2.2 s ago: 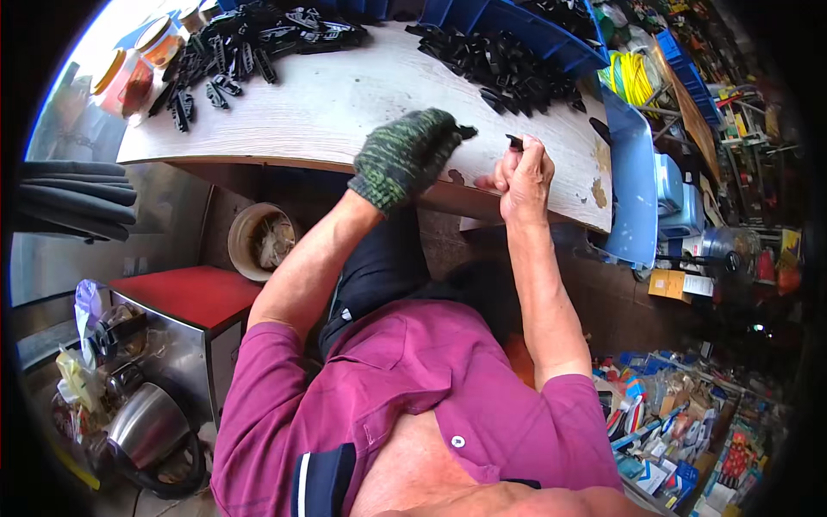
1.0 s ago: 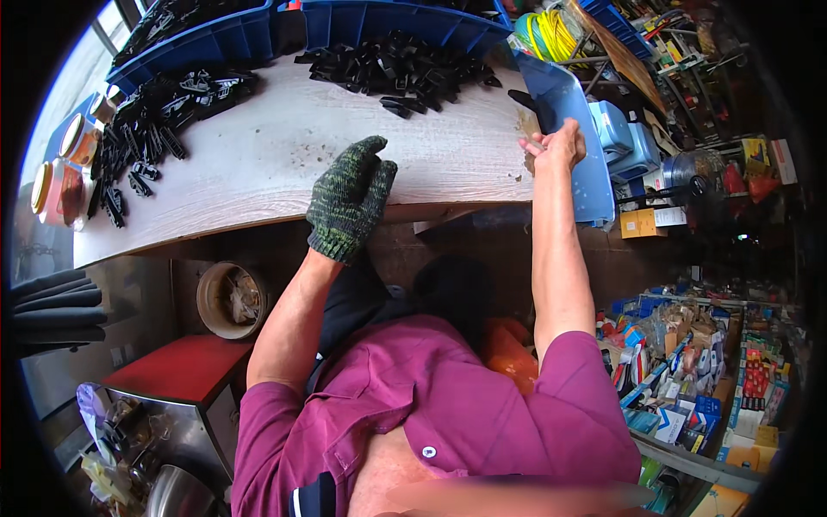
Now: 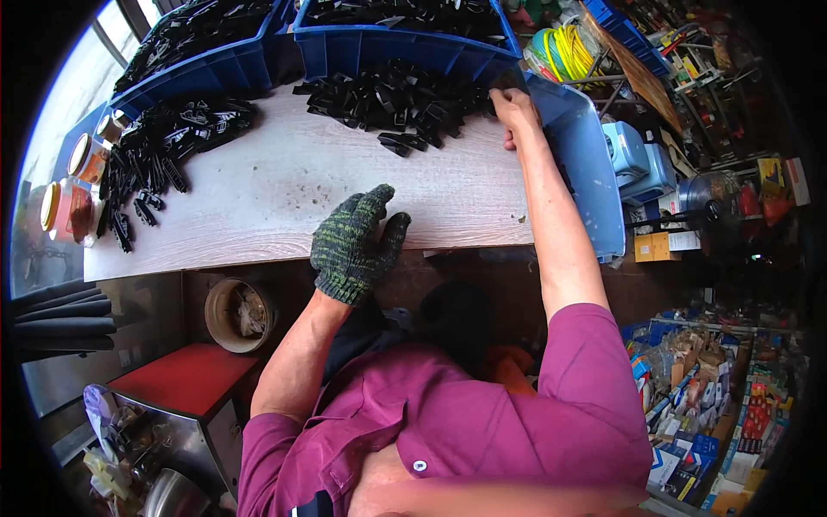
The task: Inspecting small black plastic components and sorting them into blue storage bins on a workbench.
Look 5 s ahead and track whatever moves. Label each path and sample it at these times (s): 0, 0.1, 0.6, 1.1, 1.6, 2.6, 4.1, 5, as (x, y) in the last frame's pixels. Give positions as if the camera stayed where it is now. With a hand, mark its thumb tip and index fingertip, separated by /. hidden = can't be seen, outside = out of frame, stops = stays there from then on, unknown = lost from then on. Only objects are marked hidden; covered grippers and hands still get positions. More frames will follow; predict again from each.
small black plastic clip: hidden hidden (424, 183) (424, 183) (415, 188) (397, 197) (428, 190) hidden
long black plastic piece: hidden hidden hidden hidden hidden hidden (372, 198) (490, 166)
left hand: (398, 218)/(389, 189) (401, 217)/(392, 189) (402, 215)/(393, 189) (398, 210)/(393, 187) (401, 208)/(391, 181) (301, 161)/(277, 138) (358, 207)/(355, 195) (418, 207)/(409, 177)
right hand: (493, 89)/(500, 99) (488, 86)/(496, 95) (476, 109)/(480, 125) (468, 157)/(475, 162) (425, 170)/(431, 176) (410, 177)/(407, 202) (447, 177)/(429, 197) (511, 164)/(495, 185)

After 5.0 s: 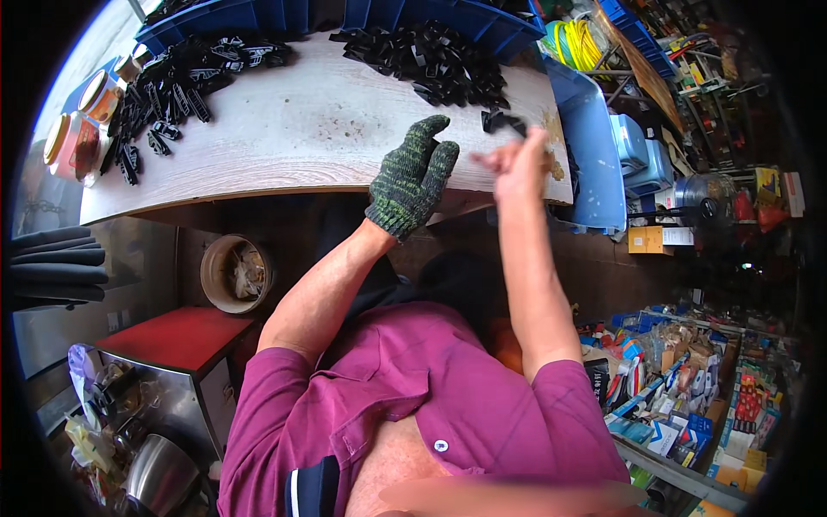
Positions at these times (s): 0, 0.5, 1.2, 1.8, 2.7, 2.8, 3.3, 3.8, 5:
small black plastic clip: (491, 121) (488, 123) (465, 145) (443, 145) (453, 147) (453, 146) (467, 144) hidden (477, 151)
long black plastic piece: hidden hidden hidden hidden (231, 104) (231, 105) (452, 156) hidden (462, 143)
left hand: (451, 149)/(443, 123) (458, 158)/(454, 132) (455, 143)/(457, 125) (437, 132)/(437, 129) (229, 115)/(218, 118) (228, 114)/(217, 119) (431, 159)/(432, 149) (456, 152)/(453, 128) (440, 140)/(446, 133)
right hand: (534, 125)/(518, 143) (485, 114)/(495, 126) (468, 131)/(461, 147) (452, 131)/(444, 143) (468, 132)/(456, 154) (469, 132)/(455, 155) (484, 130)/(465, 147) (477, 140)/(476, 163) (456, 150)/(463, 132)

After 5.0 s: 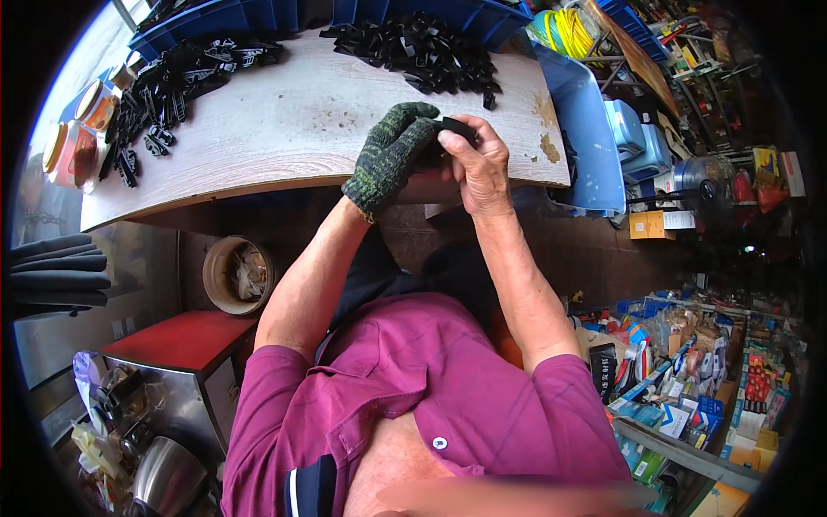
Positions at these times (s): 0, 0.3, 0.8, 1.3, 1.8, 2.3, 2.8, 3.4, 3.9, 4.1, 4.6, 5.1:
long black plastic piece: (454, 128) (550, 113) hidden hidden hidden hidden hidden hidden hidden hidden hidden hidden
small black plastic clip: (490, 100) (490, 100) (472, 112) (454, 126) (445, 125) (435, 125) (435, 127) (440, 127) (444, 124) (442, 126) hidden hidden
long black plastic piece: hidden hidden hidden hidden hidden hidden (263, 117) (280, 113) (432, 136) (428, 136) hidden hidden
long black plastic piece: hidden hidden hidden hidden hidden hidden hidden (266, 106) (252, 109) (252, 109) (252, 109) (283, 107)
left hand: (431, 126)/(436, 119) (438, 133)/(441, 121) (451, 136)/(454, 125) (442, 131)/(442, 111) (421, 109)/(418, 102) (157, 149)/(155, 126) (247, 127)/(251, 114) (267, 127)/(262, 113) (413, 138)/(410, 133) (413, 133)/(412, 126) (426, 134)/(426, 118) (272, 113)/(276, 95)
right hand: (448, 135)/(454, 118) (569, 105)/(568, 110) (487, 95)/(499, 102) (455, 116)/(456, 132) (438, 112)/(431, 119) (445, 110)/(432, 132) (446, 112)/(432, 133) (451, 112)/(435, 134) (460, 109)/(438, 128) (457, 112)/(438, 131) (449, 121)/(445, 143) (557, 102)/(553, 108)

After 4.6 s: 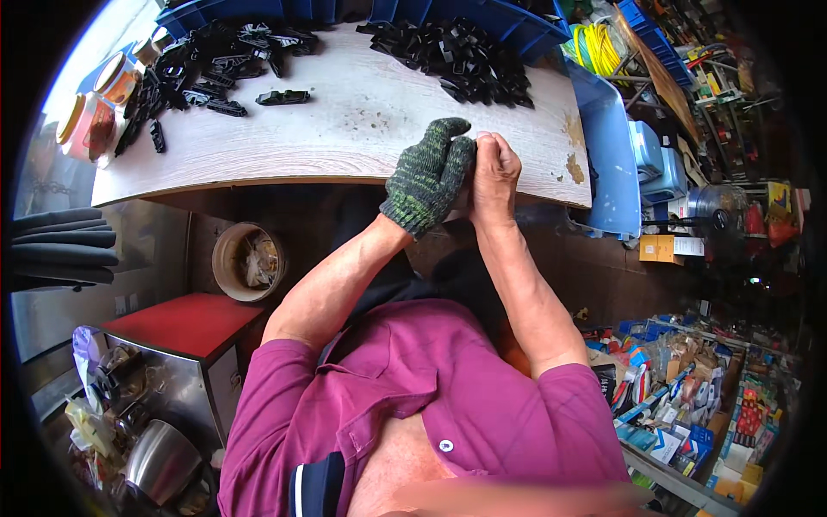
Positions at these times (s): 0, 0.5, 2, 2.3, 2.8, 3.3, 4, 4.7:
long black plastic piece: (283, 98) (315, 100) (354, 111) (354, 111) (354, 111) (436, 133) (477, 152) hidden
small black plastic clip: hidden hidden (483, 139) (476, 139) (463, 140) (480, 132) (480, 148) hidden
left hand: (460, 144)/(460, 127) (303, 105)/(308, 87) (468, 134)/(470, 110) (472, 140)/(473, 120) (435, 124)/(421, 102) (428, 141)/(422, 126) (467, 134)/(463, 118) (472, 167)/(470, 145)
right hand: (483, 133)/(477, 155) (586, 123)/(582, 128) (492, 132)/(490, 137) (486, 131)/(478, 134) (474, 127)/(468, 142) (495, 122)/(482, 142) (494, 136)/(492, 159) (570, 115)/(569, 123)

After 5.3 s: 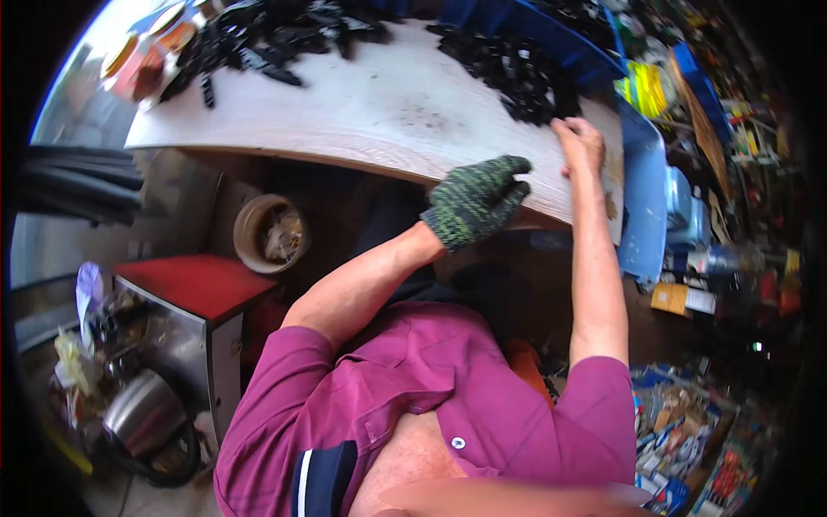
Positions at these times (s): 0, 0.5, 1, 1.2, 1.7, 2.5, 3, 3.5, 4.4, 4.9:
small black plastic clip: hidden hidden (537, 138) (538, 136) (527, 153) (544, 154) (542, 156) (541, 154) (537, 155) (551, 157)
long black plastic piece: hidden hidden hidden hidden hidden hidden hidden (297, 99) (279, 95) (485, 145)
left hand: (522, 188)/(525, 166) (521, 183)/(523, 162) (534, 148)/(523, 131) (534, 148)/(527, 140) (496, 148)/(488, 131) (263, 103)/(257, 98) (252, 97)/(239, 105) (295, 109)/(287, 105) (274, 100)/(264, 96) (472, 149)/(472, 145)
right hand: (555, 120)/(562, 123) (561, 123)/(567, 125) (541, 144)/(536, 147) (543, 143)/(536, 146) (539, 140)/(533, 160) (554, 144)/(540, 161) (553, 144)/(540, 163) (553, 145)/(539, 162) (550, 145)/(537, 160) (565, 151)/(548, 167)

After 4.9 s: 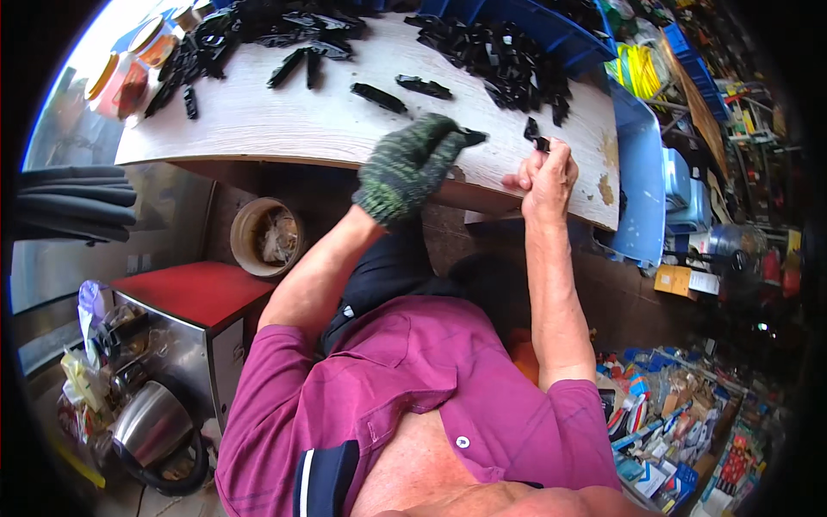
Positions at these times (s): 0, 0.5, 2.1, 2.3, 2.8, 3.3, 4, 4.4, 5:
small black plastic clip: (531, 128) (531, 128) (531, 128) (531, 128) (531, 128) (531, 130) (506, 137) (504, 145) (525, 148)
long black plastic piece: (472, 136) (524, 163) hidden (535, 151) hidden hidden hidden hidden hidden
long black plastic piece: (424, 87) (424, 87) (424, 87) (424, 87) (437, 101) (445, 93) (431, 106) (462, 124) (511, 157)
left hand: (458, 140)/(458, 136) (510, 153)/(508, 149) (537, 158)/(529, 147) (490, 112)/(466, 97) (443, 123)/(438, 111) (444, 106)/(434, 90) (493, 152)/(490, 137) (468, 129)/(459, 104) (493, 159)/(494, 146)
right hand: (556, 137)/(539, 154) (556, 145)/(534, 146) (554, 153)/(545, 169) (563, 146)/(553, 164) (638, 158)/(622, 167) (525, 114)/(536, 132) (508, 131)/(505, 147) (514, 127)/(506, 150) (537, 139)/(526, 158)

